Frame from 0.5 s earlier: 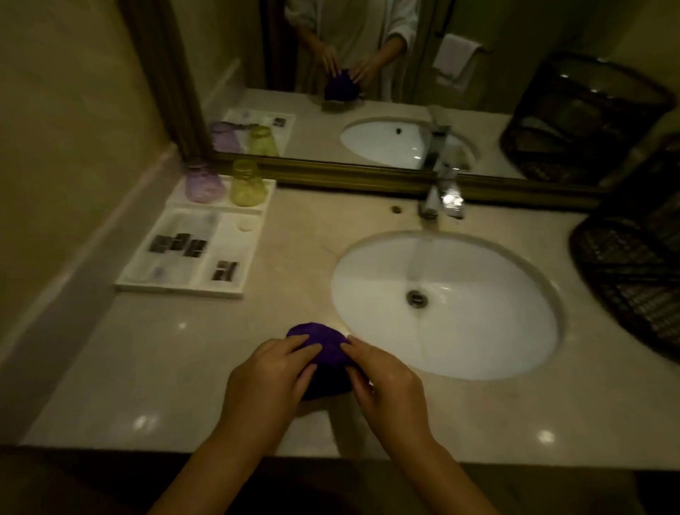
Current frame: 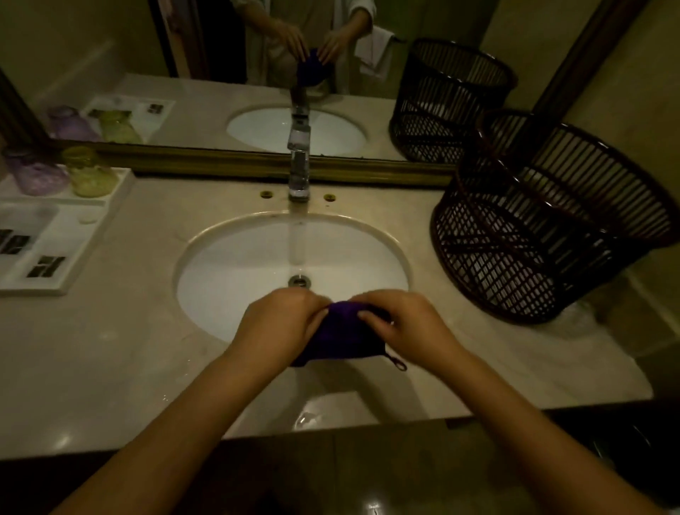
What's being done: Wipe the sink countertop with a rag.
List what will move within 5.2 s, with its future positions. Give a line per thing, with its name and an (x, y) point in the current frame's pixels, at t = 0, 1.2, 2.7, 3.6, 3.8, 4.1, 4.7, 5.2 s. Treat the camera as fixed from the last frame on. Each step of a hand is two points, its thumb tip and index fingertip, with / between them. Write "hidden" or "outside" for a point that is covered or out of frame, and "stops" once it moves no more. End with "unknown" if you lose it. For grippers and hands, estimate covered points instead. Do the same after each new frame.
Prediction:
purple rag: (342, 331) (379, 385) (220, 386) (192, 377) (152, 371) (80, 405) outside (21, 429)
left hand: (331, 299)/(338, 300) (375, 404)/(367, 364) (260, 366)/(247, 335) (233, 359)/(228, 326) (188, 348)/(173, 318) (125, 372)/(92, 346) (33, 414)/outside (76, 411)/(78, 374)
right hand: (364, 306)/(350, 297) (387, 376)/(374, 336) (323, 376)/(333, 335) (273, 375)/(284, 332) (230, 375)/(244, 333) (225, 377)/(241, 337) (224, 377)/(240, 337) (178, 372)/(202, 332)

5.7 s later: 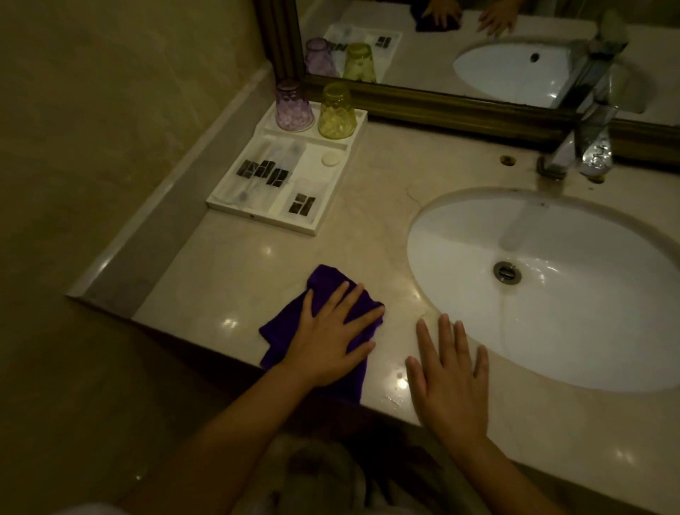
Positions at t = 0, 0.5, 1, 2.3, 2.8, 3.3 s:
purple rag: (324, 333) (262, 306) (194, 281) (355, 373) (263, 316) (200, 279)
left hand: (372, 339)/(379, 302) (303, 303)/(309, 271) (234, 277)/(240, 248) (374, 421)/(400, 396) (299, 320)/(313, 293) (235, 274)/(241, 245)
right hand: (411, 359)/(430, 319) (410, 356)/(427, 318) (411, 356)/(426, 319) (429, 353)/(429, 319) (412, 355)/(428, 319) (411, 356)/(428, 319)

